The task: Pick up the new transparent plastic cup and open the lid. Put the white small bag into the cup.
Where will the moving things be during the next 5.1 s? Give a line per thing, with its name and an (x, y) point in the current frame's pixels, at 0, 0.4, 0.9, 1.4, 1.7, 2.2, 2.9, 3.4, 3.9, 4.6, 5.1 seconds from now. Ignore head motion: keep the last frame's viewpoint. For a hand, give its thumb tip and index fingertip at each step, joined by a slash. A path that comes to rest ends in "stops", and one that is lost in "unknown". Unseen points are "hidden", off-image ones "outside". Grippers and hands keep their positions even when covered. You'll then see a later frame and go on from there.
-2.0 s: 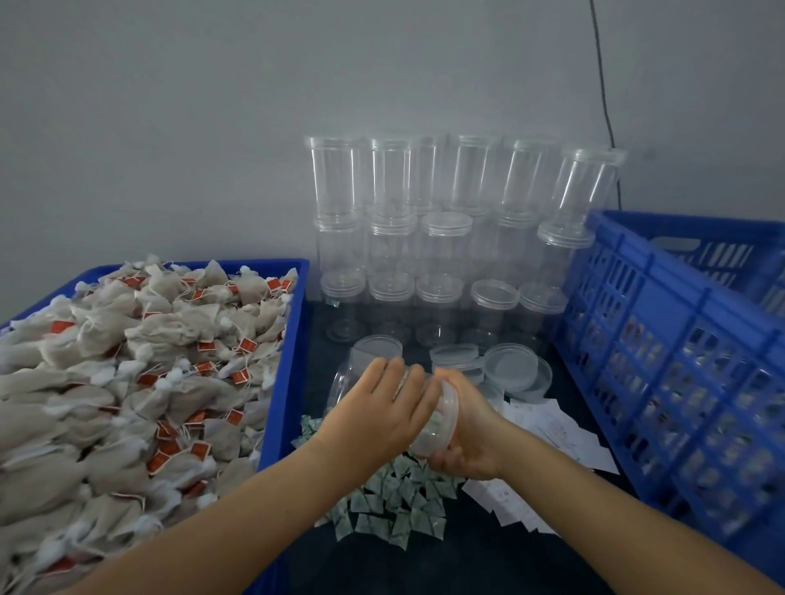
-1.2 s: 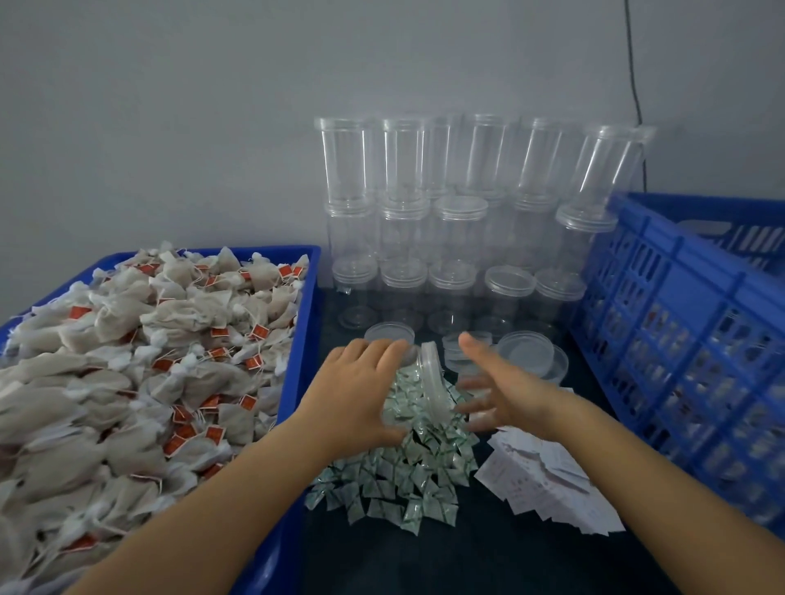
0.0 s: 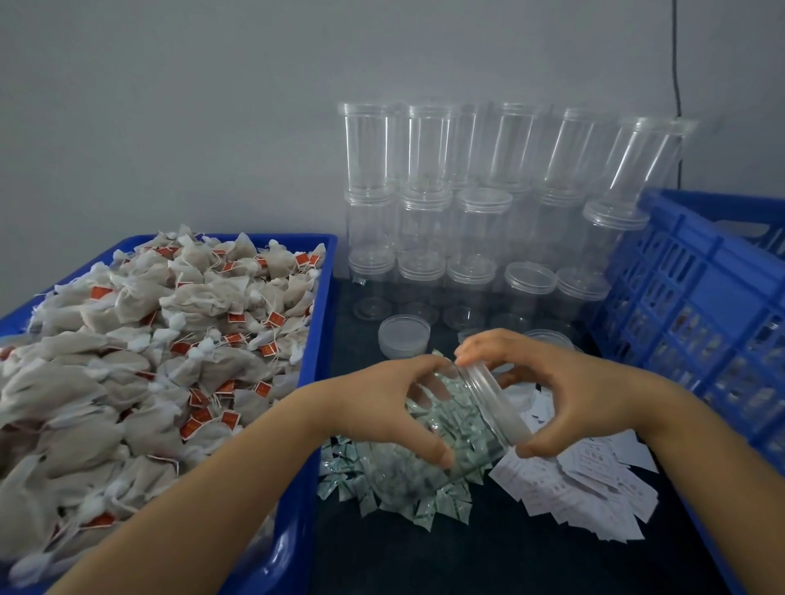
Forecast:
clear plastic cup: (435, 436) (425, 367) (424, 379) (350, 310) (355, 307) (369, 314) (378, 391) (355, 457) (354, 445) (356, 440) (365, 442)
clear plastic lid: (497, 405) (481, 380) (498, 353) (441, 310) (407, 317) (389, 324) stops
white tea bag with red tag: hidden hidden hidden hidden hidden hidden hidden hidden (202, 274) (351, 377) (373, 428)
left hand: (454, 454)/(465, 369) (412, 397)/(450, 337) (444, 422)/(430, 320) (378, 311)/(317, 275) (386, 316)/(327, 277) (398, 338)/(357, 287) (346, 410)/(345, 334) (213, 303)/(217, 270) (217, 283)/(215, 284) (352, 370)/(352, 370) (364, 404)/(364, 411)
right hand: (515, 456)/(450, 366) (487, 326)/(442, 383) (479, 343)/(466, 310) (415, 328)/(456, 294) (385, 330)/(420, 303) (393, 315)/(428, 282) (362, 433)/(381, 341) (331, 514)/(358, 398) (329, 496)/(357, 396) (331, 479)/(364, 384) (331, 467)/(366, 383)

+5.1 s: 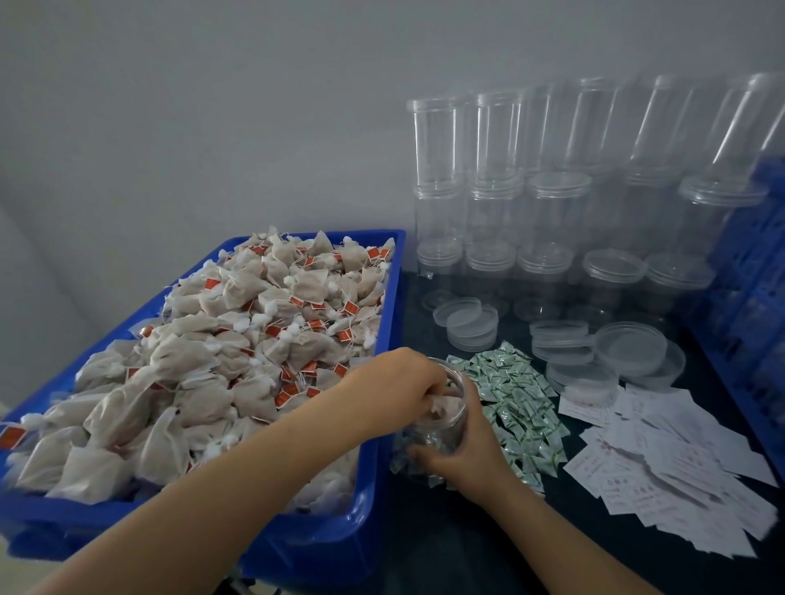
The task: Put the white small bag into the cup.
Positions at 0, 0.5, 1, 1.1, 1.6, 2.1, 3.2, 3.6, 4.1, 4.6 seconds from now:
white tea bag with red tag: (442, 409) (431, 435) (428, 441) (428, 442) (430, 440) (428, 440) hidden hidden hidden hidden
white tea bag with red tag: hidden hidden hidden hidden (293, 321) (336, 286) (430, 395) (425, 439) stops
left hand: (433, 385)/(433, 393) (441, 405)/(444, 414) (347, 322)/(346, 302) (332, 342)/(329, 306) (314, 345)/(312, 334) (345, 289)/(343, 276) (431, 398)/(433, 383) (403, 335)/(405, 330) (286, 346)/(279, 318) (279, 344)/(281, 323)

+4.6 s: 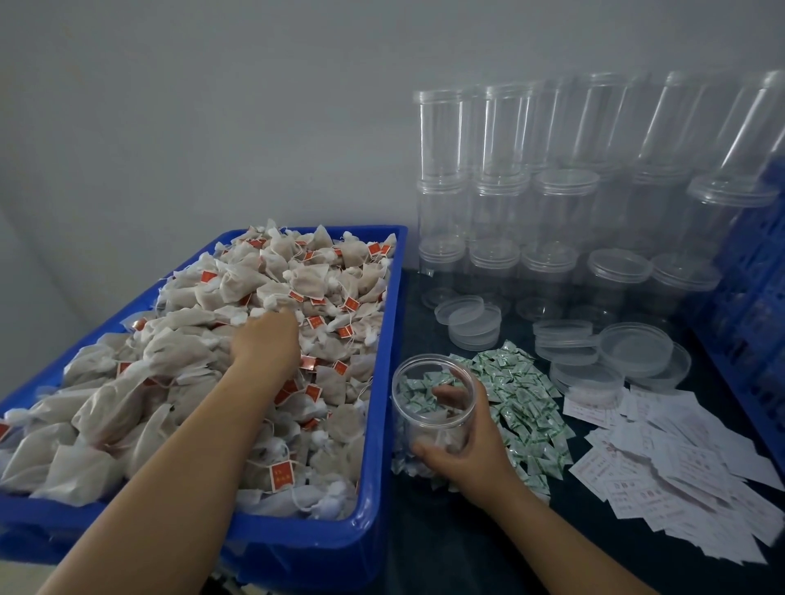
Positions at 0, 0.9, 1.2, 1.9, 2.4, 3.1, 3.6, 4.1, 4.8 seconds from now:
white tea bag with red tag: (277, 314) (365, 315) (408, 344) (426, 385) (427, 411) (428, 417) (429, 415) (428, 413) hidden
white tea bag with red tag: hidden hidden hidden hidden hidden hidden hidden (296, 292) (437, 398)
left hand: (278, 340)/(280, 318) (375, 293)/(353, 280) (418, 331)/(400, 303) (439, 389)/(438, 363) (441, 375)/(435, 365) (310, 326)/(309, 297) (294, 336)/(295, 293) (315, 295)/(299, 294) (436, 397)/(455, 386)

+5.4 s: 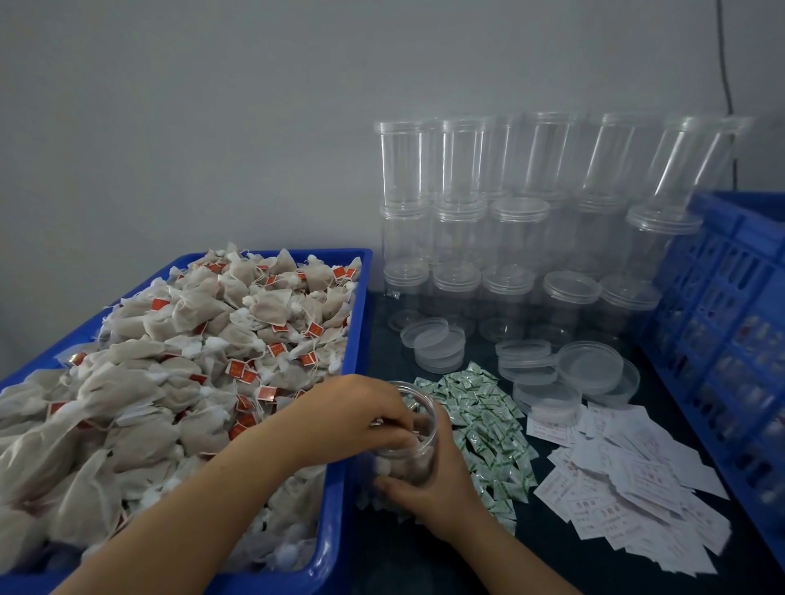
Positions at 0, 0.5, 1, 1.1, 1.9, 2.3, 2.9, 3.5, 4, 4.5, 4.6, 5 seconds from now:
clear plastic cup: (400, 447) (396, 442) (395, 443) (396, 442) (395, 442) (395, 444) (399, 446) (397, 442) (391, 443) (412, 458) stops
white tea bag with red tag: hidden hidden (219, 334) (218, 326) (358, 360) (385, 410) (395, 442) (386, 438) (379, 435) hidden hidden hidden
left hand: (414, 433)/(416, 428) (320, 344)/(316, 315) (238, 361)/(235, 344) (228, 356)/(233, 344) (360, 341)/(373, 336) (395, 392)/(405, 385) (414, 423)/(413, 426) (448, 482)/(381, 467) (428, 345)/(418, 365) (474, 440)/(472, 416) (466, 435)/(467, 416) (486, 450)/(487, 419)
right hand: (371, 479)/(404, 393) (369, 482)/(409, 393) (368, 484)/(407, 393) (367, 488)/(406, 396) (365, 491)/(402, 397) (368, 478)/(401, 393) (364, 478)/(406, 390) (363, 469)/(397, 401) (367, 474)/(401, 391) (362, 492)/(402, 405) stops

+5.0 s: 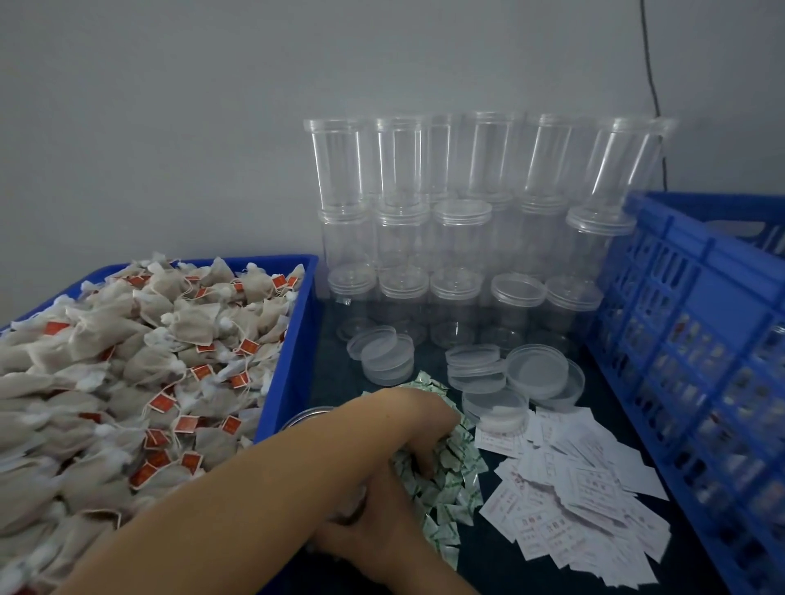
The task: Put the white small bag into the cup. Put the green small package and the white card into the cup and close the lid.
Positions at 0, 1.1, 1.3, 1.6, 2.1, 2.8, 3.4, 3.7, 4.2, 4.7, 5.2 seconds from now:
clear plastic cup: (340, 491) (325, 477) (334, 474) (357, 482) (436, 494) (558, 528) (556, 525) (558, 527) (557, 535) (556, 531) (574, 546)
white tea bag with red tag: hidden (311, 461) (320, 458) (339, 473) (416, 470) (530, 506) (528, 504) (531, 507) hidden hidden hidden
small green packet: hidden (358, 391) (323, 430) (377, 445) (444, 477) hidden hidden hidden hidden hidden hidden
white printed card: hidden hidden hidden hidden hidden hidden hidden (529, 433) (598, 503) (595, 524) (584, 531)
left hand: (433, 468)/(435, 433) (356, 374)/(361, 375) (332, 413)/(328, 410) (371, 425)/(372, 419) (461, 383)/(458, 381) (498, 450)/(487, 445) (504, 437)/(494, 435) (517, 419)/(498, 421) (536, 481)/(554, 506) (611, 531)/(557, 520) (567, 504)/(541, 495)
right hand: (288, 540)/(330, 433) (297, 514)/(331, 421) (309, 514)/(345, 416) (333, 517)/(359, 418) (400, 540)/(444, 424) outside/(558, 465) (526, 583)/(558, 469) (523, 572)/(558, 467) (519, 573)/(548, 469) (519, 585)/(547, 468) (594, 588)/(597, 415)

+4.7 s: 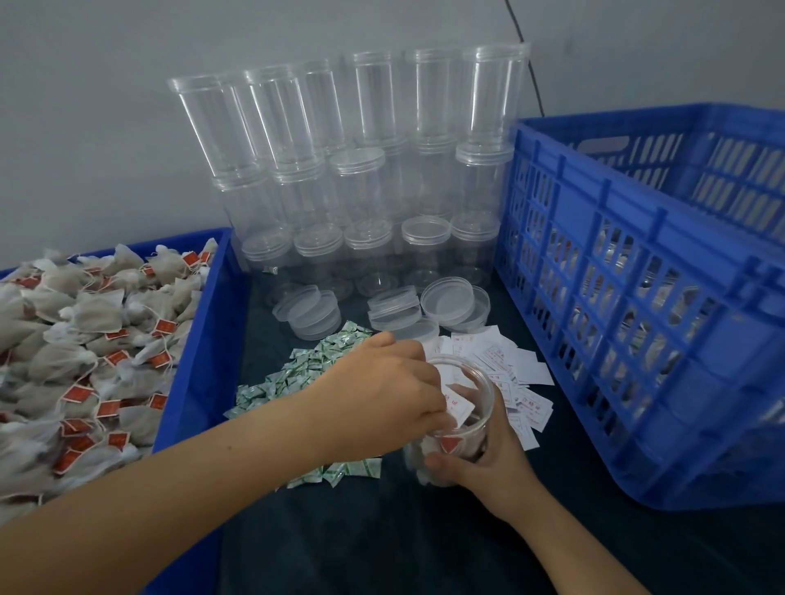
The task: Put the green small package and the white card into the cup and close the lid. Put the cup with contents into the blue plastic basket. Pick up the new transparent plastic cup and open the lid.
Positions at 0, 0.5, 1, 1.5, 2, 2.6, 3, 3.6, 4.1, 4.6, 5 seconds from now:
clear plastic cup: (448, 423) (438, 424) (434, 425) (453, 337) (749, 24) (744, 248) (727, 265) (757, 265) hidden hidden hidden
white printed card: (454, 404) (434, 408) (423, 402) (432, 296) outside (738, 235) (720, 257) (756, 256) hidden hidden hidden
left hand: (465, 406)/(439, 412) (427, 392)/(418, 393) (389, 362)/(405, 352) (384, 377)/(396, 369) (449, 366)/(454, 359) (538, 317)/(542, 310) (542, 321)/(542, 320) (426, 334)/(424, 334) (317, 348)/(318, 356) (312, 353)/(314, 361) (311, 359)/(312, 369)
right hand: (418, 470)/(446, 378) (448, 449)/(463, 322) (420, 457)/(390, 343) (436, 343)/(412, 267) (746, 7)/outside (732, 261)/(730, 203) (725, 272)/(708, 224) (668, 117)/(656, 99) (391, 180)/(400, 176) (404, 249)/(422, 231) (403, 251)/(424, 231)

